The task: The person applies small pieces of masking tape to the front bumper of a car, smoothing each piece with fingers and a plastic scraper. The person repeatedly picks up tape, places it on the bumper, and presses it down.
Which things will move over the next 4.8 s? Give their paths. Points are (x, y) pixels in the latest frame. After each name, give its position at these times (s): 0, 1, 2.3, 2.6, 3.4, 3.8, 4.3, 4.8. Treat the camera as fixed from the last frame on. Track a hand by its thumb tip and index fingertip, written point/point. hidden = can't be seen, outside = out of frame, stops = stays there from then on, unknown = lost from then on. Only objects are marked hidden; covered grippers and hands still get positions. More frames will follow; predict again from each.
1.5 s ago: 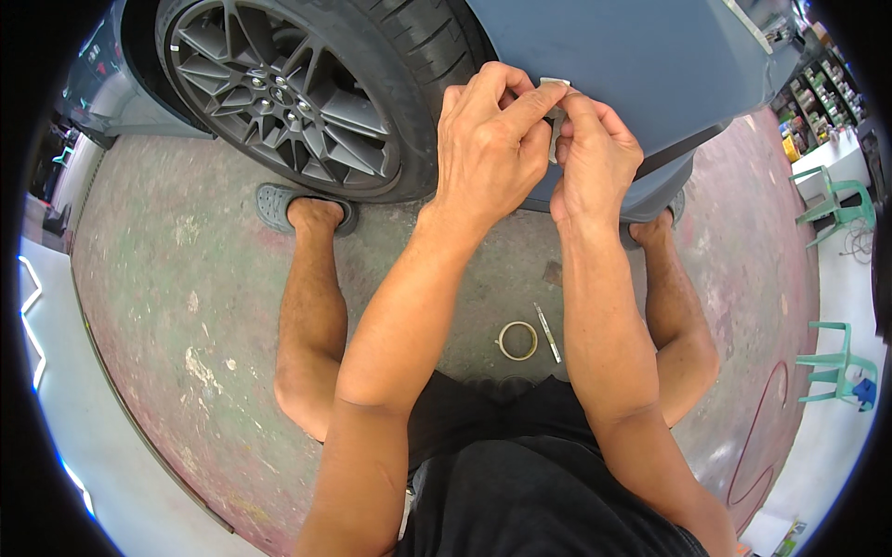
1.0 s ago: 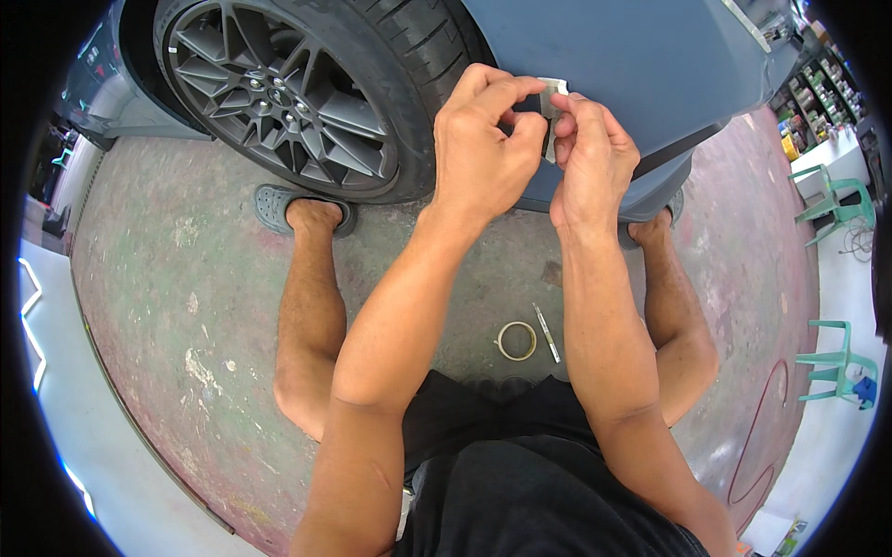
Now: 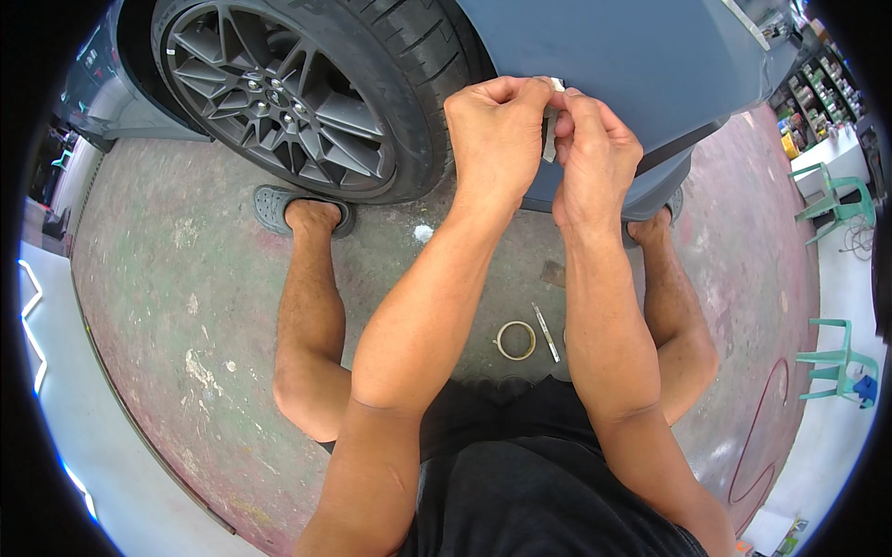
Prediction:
left hand: (550, 83)/(556, 97) (552, 85)/(554, 100) (547, 89)/(548, 101) (552, 83)/(546, 93) (546, 87)/(528, 95) (540, 89)/(526, 100) (551, 89)/(536, 99) (549, 82)/(543, 98)
right hand: (570, 94)/(548, 100) (573, 95)/(551, 101) (570, 99)/(551, 101) (568, 98)/(549, 100) (559, 128)/(558, 99) (560, 120)/(558, 91) (573, 153)/(572, 122) (591, 169)/(590, 148)

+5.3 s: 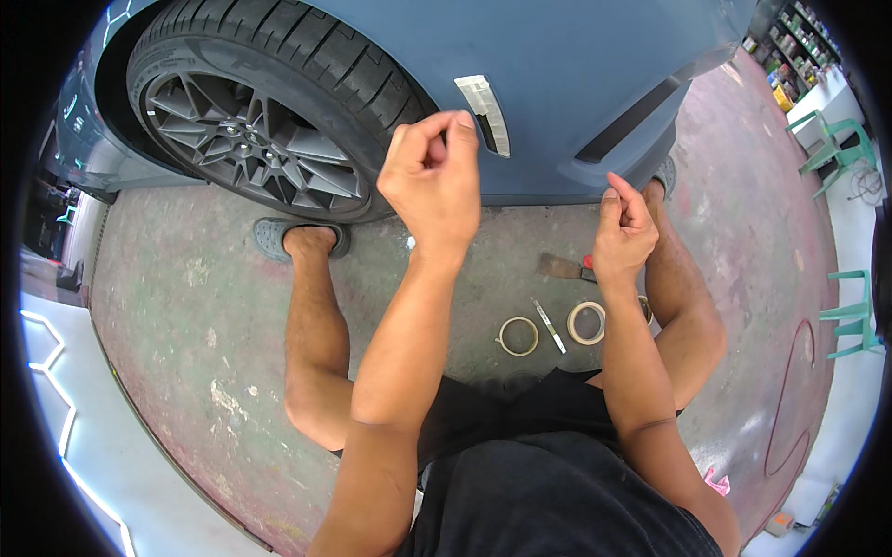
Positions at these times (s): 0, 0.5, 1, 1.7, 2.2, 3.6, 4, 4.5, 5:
metal scraper with black handle: (577, 270) (577, 270) (577, 270) (577, 270) (577, 270) (562, 250) (553, 164) (556, 150) (548, 147)
left hand: (463, 118)/(456, 117) (458, 135)/(457, 95) (481, 94)/(411, 68) (478, 97)/(403, 70) (438, 95)/(338, 79) (324, 286)/(293, 293) stops
right hand: (607, 194)/(608, 177) (615, 197)/(614, 182) (613, 200)/(611, 186) (603, 212)/(600, 199) (648, 205)/(645, 195) (595, 279)/(582, 252) (599, 190)/(565, 148) (601, 175)/(565, 132) (593, 167)/(560, 125)

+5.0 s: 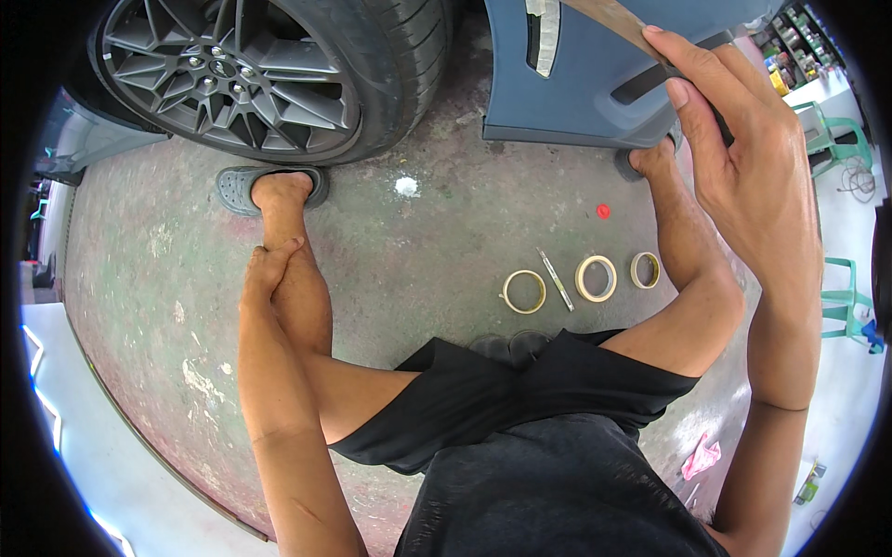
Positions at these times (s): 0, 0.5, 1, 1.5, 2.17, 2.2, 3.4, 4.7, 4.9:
metal scraper with black handle: (655, 49) (645, 52) (647, 49) (619, 59) (639, 86) (641, 83) (646, 43) (667, 115) (696, 125)
left hand: (297, 242)/(262, 254) (297, 242)/(263, 255) (298, 243)/(263, 256) (297, 242)/(263, 254) (297, 243)/(263, 253) (297, 243)/(263, 253) (298, 242)/(267, 253) (277, 182)/(254, 183) (446, 42)/(432, 53)
right hand: (685, 89)/(652, 34) (694, 103)/(660, 45) (684, 99)/(655, 44) (639, 114)/(629, 62) (651, 134)/(642, 95) (651, 130)/(641, 91) (660, 64)/(645, 21) (672, 126)/(650, 112) (697, 135)/(679, 124)

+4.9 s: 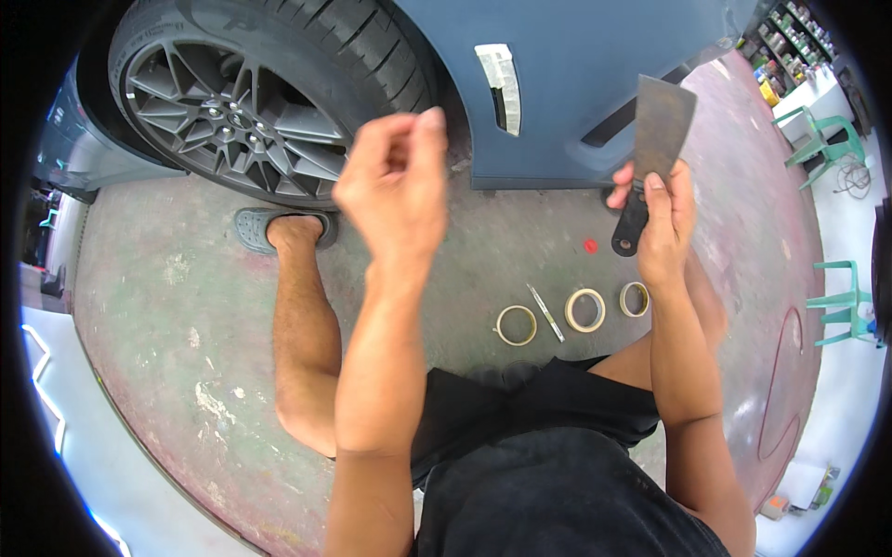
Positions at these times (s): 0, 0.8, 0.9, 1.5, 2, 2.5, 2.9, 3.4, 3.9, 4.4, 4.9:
metal scraper with black handle: (654, 164) (686, 176) (684, 179) (690, 192) (693, 200) (687, 202) (566, 251) (547, 158) (546, 129) (540, 121) (536, 119)
left hand: (425, 120)/(415, 127) (494, 56)/(469, 63) (495, 57)/(469, 62) (517, 118)/(488, 53) (517, 142)/(477, 69) (521, 142)/(470, 69) outside/(667, 535) (274, 221)/(262, 222) (300, 272)/(276, 295) (301, 273)/(276, 298) unknown
right hand: (653, 175)/(637, 167) (684, 183)/(675, 170) (683, 185)/(675, 171) (688, 197)/(680, 187) (691, 206)/(683, 196) (685, 207)/(676, 199) (574, 250)/(567, 251) (537, 144)/(531, 133) (528, 117)/(530, 110) (521, 109)/(523, 99) (518, 112)/(519, 100)

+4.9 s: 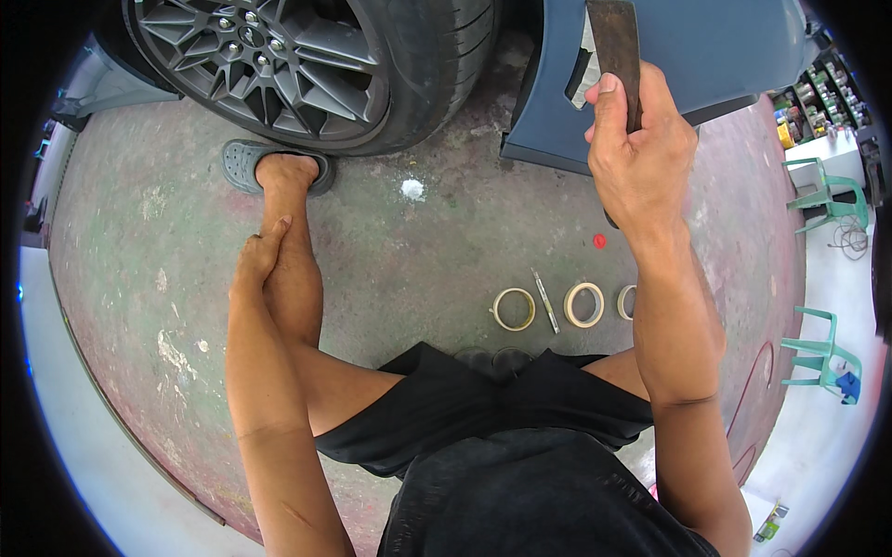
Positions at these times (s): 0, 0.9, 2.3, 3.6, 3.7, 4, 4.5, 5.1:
metal scraper with black handle: (620, 97) (619, 100) (662, 52) (657, 53) (658, 54) (657, 51) (662, 47) (663, 45)
right hand: (604, 84)/(605, 72) (605, 84)/(606, 73) (697, 77)/(653, 29) (710, 82)/(654, 27) (711, 83)/(654, 27) (698, 75)/(641, 17) (700, 72)/(657, 20) (717, 88)/(673, 30)

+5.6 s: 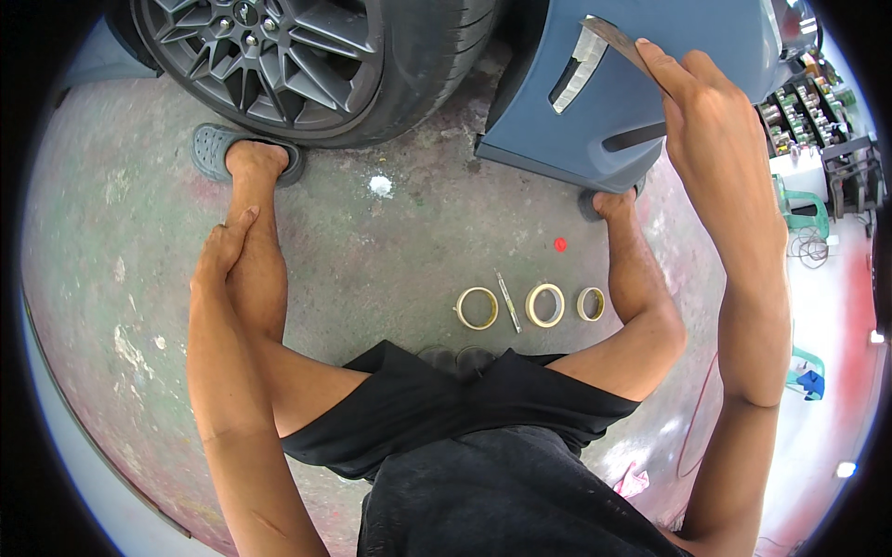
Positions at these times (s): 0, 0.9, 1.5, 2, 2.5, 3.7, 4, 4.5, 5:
metal scraper with black handle: (644, 63) (639, 94) (604, 142) (603, 100) (602, 101) (587, 125) (587, 132) (607, 120) (601, 104)
right hand: (684, 102)/(654, 50) (674, 127)/(653, 81) (598, 96)/(588, 107) (587, 69)/(593, 93) (588, 67)/(591, 81) (577, 99)/(583, 103) (575, 108)/(583, 119) (596, 88)/(605, 109) (591, 71)/(600, 94)

